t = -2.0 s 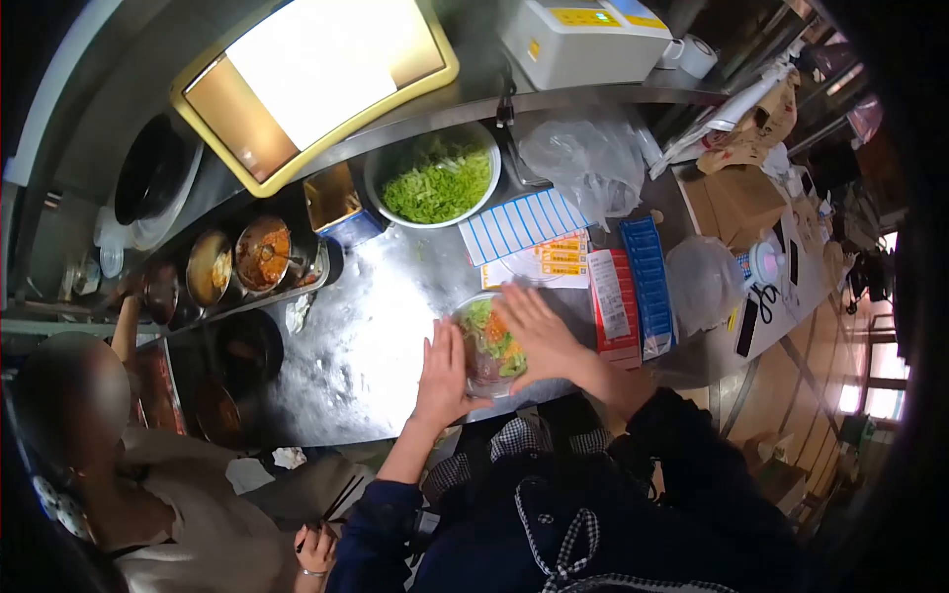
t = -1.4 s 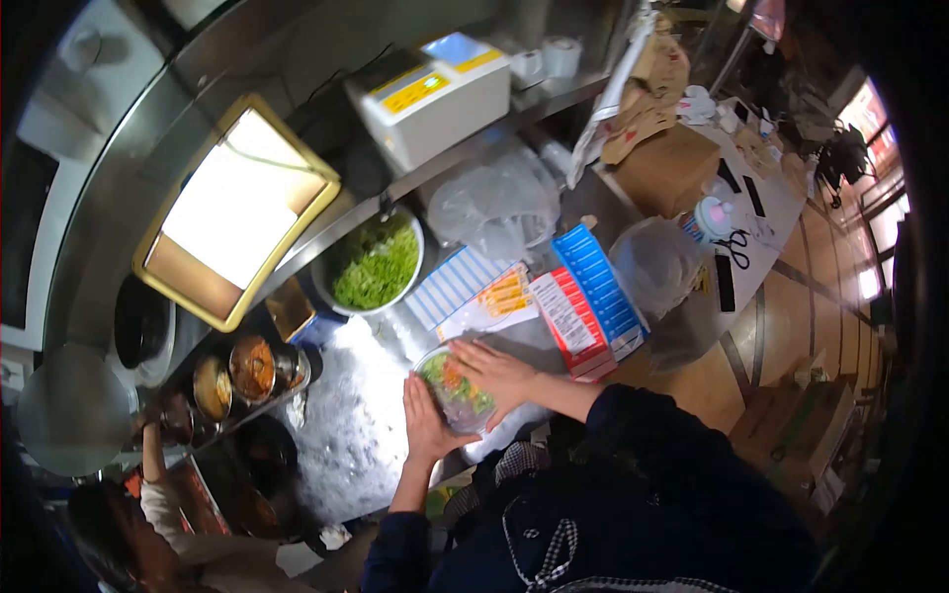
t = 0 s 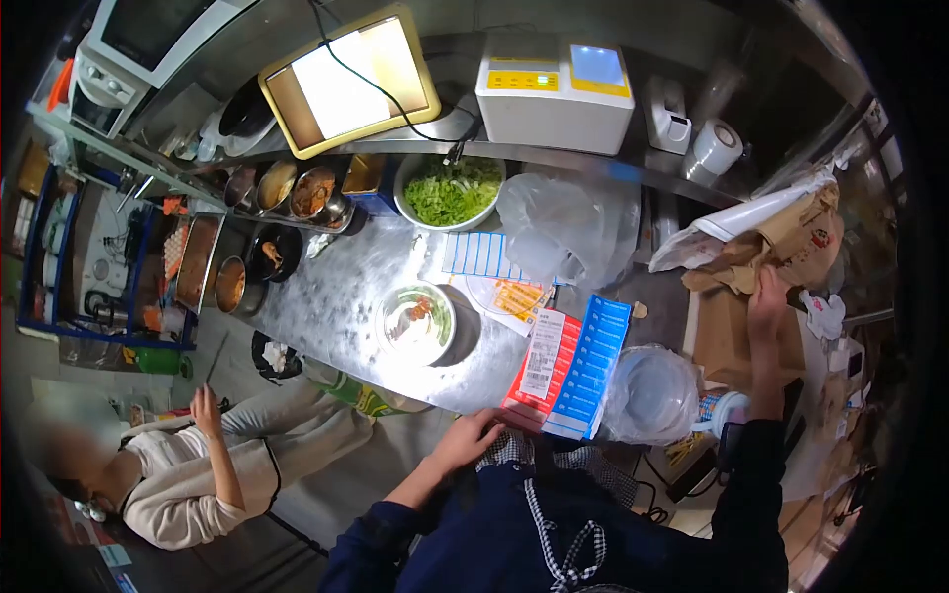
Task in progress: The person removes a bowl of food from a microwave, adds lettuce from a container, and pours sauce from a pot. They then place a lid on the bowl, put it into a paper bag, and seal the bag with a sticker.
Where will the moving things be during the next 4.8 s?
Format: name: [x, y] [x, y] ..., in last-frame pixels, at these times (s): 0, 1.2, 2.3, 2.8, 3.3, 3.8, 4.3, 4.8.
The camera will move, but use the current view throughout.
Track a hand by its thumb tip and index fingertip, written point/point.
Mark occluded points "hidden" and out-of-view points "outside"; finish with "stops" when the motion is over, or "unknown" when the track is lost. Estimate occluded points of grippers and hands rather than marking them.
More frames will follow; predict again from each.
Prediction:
tan printed takeout bag: [771, 249] [332, 376] [298, 364] [280, 331] [314, 308] [317, 308] [321, 301] [314, 294]
left hand: [501, 427]/[504, 415] [312, 386]/[325, 364] [283, 368]/[277, 370] [271, 344]/[257, 327] [285, 335]/[286, 330] [306, 324]/[306, 313] [314, 345]/[312, 301] [331, 346]/[329, 341]
right hand: [763, 275]/[763, 266] [371, 388]/[371, 373] [302, 359]/[319, 348] [291, 285]/[282, 277] [302, 330]/[298, 311] [341, 290]/[333, 276] [342, 281]/[341, 272] [426, 312]/[446, 290]

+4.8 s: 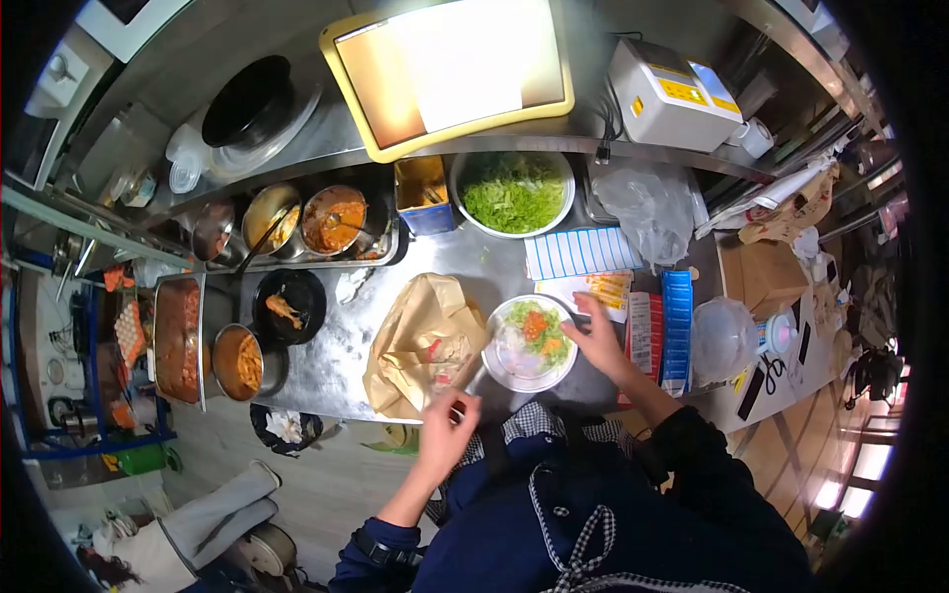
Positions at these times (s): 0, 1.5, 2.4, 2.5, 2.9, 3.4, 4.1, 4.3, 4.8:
lidded white takeout bowl of food: [529, 342] [422, 338] [494, 356] [520, 364] [559, 362] stops
tan printed takeout bag: [424, 345] [417, 330] [513, 353] [541, 363] [608, 353] [604, 343] [587, 342] [587, 346] [587, 363]
large clear plastic bag: [647, 209] [647, 209] [647, 209] [647, 209] [647, 209] [639, 196] [641, 206] [648, 202] [676, 202]
left hand: [478, 402]/[469, 397] [395, 391]/[375, 386] [440, 352]/[440, 362] [465, 360]/[467, 369] [557, 355]/[562, 355] [565, 366]/[565, 357] [546, 362]/[547, 354] [541, 355]/[543, 347] [532, 364]/[537, 353]
right hand: [565, 326]/[576, 297] [459, 294]/[476, 277] [568, 345]/[563, 350] [581, 370]/[576, 370] [646, 321]/[644, 323] [636, 183]/[636, 176] [629, 191]/[618, 182] [640, 204]/[629, 197] [713, 254]/[711, 243]

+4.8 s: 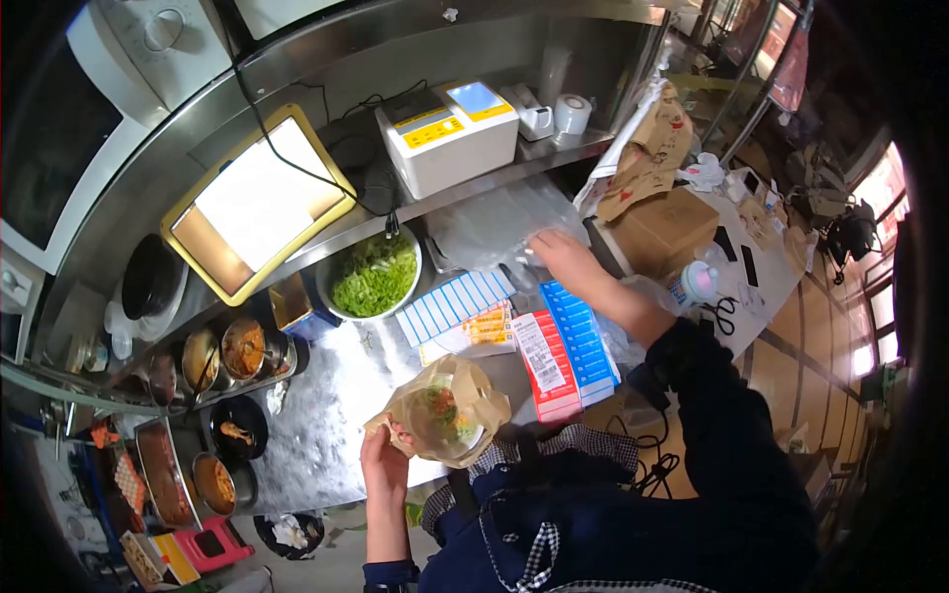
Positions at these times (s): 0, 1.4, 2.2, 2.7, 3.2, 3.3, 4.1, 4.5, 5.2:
tan printed takeout bag: [440, 411] [444, 416] [434, 426] [448, 431] [447, 425] [447, 426] [458, 424] [457, 418] [478, 411]
left hand: [381, 427]/[388, 416] [385, 457]/[386, 440] [393, 450]/[406, 443] [431, 425]/[440, 421] [420, 439]/[425, 434] [407, 438]/[414, 441] [407, 430]/[406, 444] [445, 437]/[445, 449] [432, 429]/[432, 443]
right hand: [543, 258]/[536, 250] [408, 453]/[405, 451] [474, 388]/[479, 391] [442, 460]/[441, 460] [483, 426]/[485, 430] [482, 425]/[480, 432] [472, 420]/[480, 430] [450, 411]/[459, 431] [500, 376]/[498, 382]

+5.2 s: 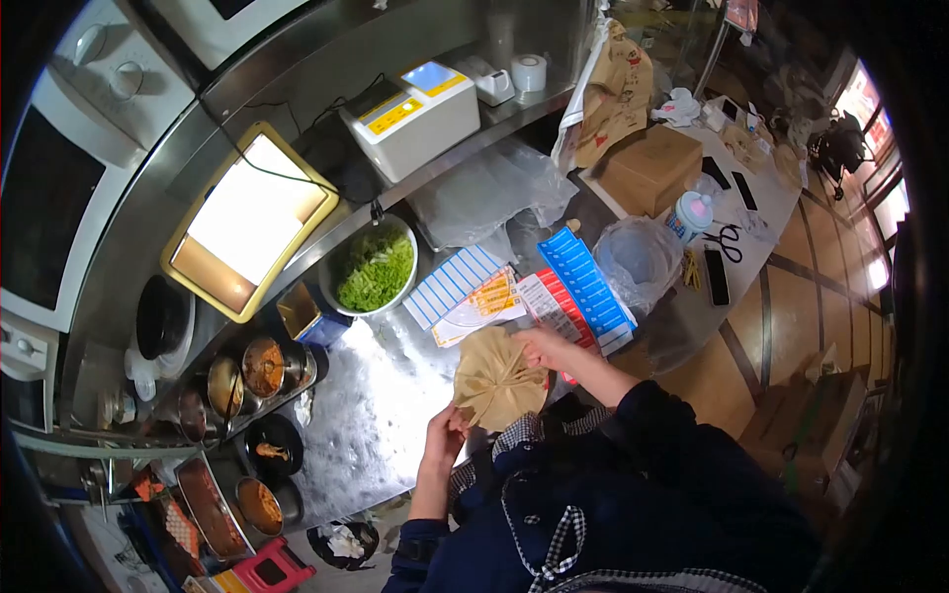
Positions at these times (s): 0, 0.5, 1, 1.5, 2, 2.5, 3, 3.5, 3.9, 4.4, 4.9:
tan printed takeout bag: [500, 380] [499, 374] [502, 379] [488, 382] [486, 385] [468, 390] stops
left hand: [455, 403]/[458, 417] [442, 391]/[439, 406] [474, 401]/[496, 408] [464, 400]/[473, 397] [439, 403]/[448, 416] [420, 408]/[425, 419] [435, 386]/[429, 384] [567, 359]/[562, 358] [566, 351]/[551, 347] [604, 337]/[596, 340] [603, 336]/[600, 332]
right hand: [513, 339]/[512, 346] [516, 333]/[520, 344] [502, 411]/[492, 415] [512, 383]/[515, 388] [501, 352]/[500, 350] [484, 372]/[483, 375] [589, 320]/[591, 319] [575, 322]/[573, 303] [561, 311]/[558, 284] [614, 320]/[610, 307] [610, 325]/[610, 317]

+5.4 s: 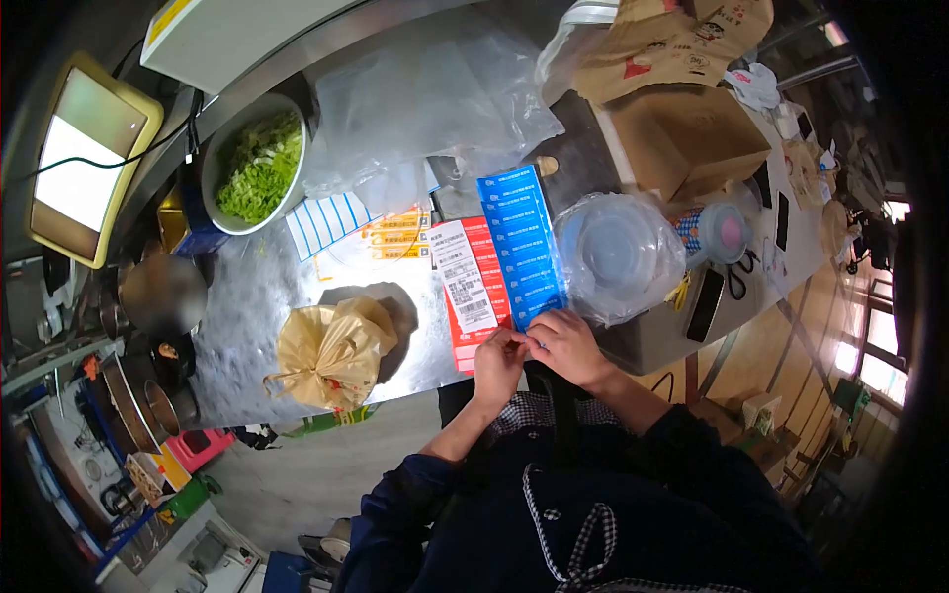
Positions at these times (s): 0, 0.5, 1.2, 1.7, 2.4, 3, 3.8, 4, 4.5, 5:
tan printed takeout bag: [334, 353] [334, 353] [334, 353] [334, 353] [312, 369] [328, 370] stops
blue sticker sheet: [523, 252] [512, 280] stops
blue seal sticker strip: [569, 319] [599, 291] [452, 380] [365, 424] [253, 338] [300, 404] [295, 409] stops
left hand: [524, 346]/[521, 340] [516, 345]/[505, 341] [444, 397]/[441, 395] [352, 441]/[336, 429] [296, 416]/[293, 413] [274, 388]/[281, 393] [271, 389]/[272, 393] stops
right hand: [533, 341]/[538, 337] [621, 287]/[621, 287] [461, 419]/[454, 407] [391, 420]/[398, 412] [298, 408]/[285, 349] [335, 448]/[324, 411] [330, 455]/[322, 419] [324, 456]/[317, 419] [312, 446]/[311, 413] [313, 445]/[319, 419]

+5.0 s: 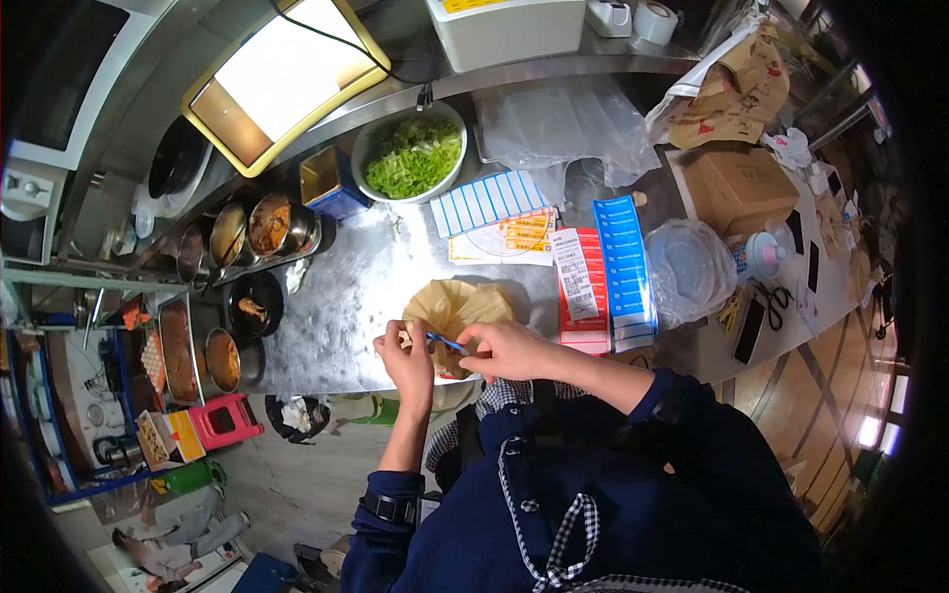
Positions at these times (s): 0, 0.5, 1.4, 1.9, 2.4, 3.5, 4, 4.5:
white printed order receipt: [574, 273] [574, 273] [574, 273] [574, 273] [574, 273] [410, 318] [424, 317] [442, 298]
left hand: [417, 321]/[411, 330] [419, 324]/[413, 331] [429, 330]/[422, 344] [431, 348]/[420, 348] [435, 343]/[423, 340] [432, 345]/[423, 340] [430, 348]/[426, 344] [425, 349]/[425, 344]
right hand: [466, 363]/[469, 346] [455, 363]/[458, 346] [456, 346]/[455, 328] [451, 319]/[451, 315] [460, 313]/[456, 296] [422, 310]/[422, 301] [410, 298]/[407, 290] [430, 279]/[436, 266]

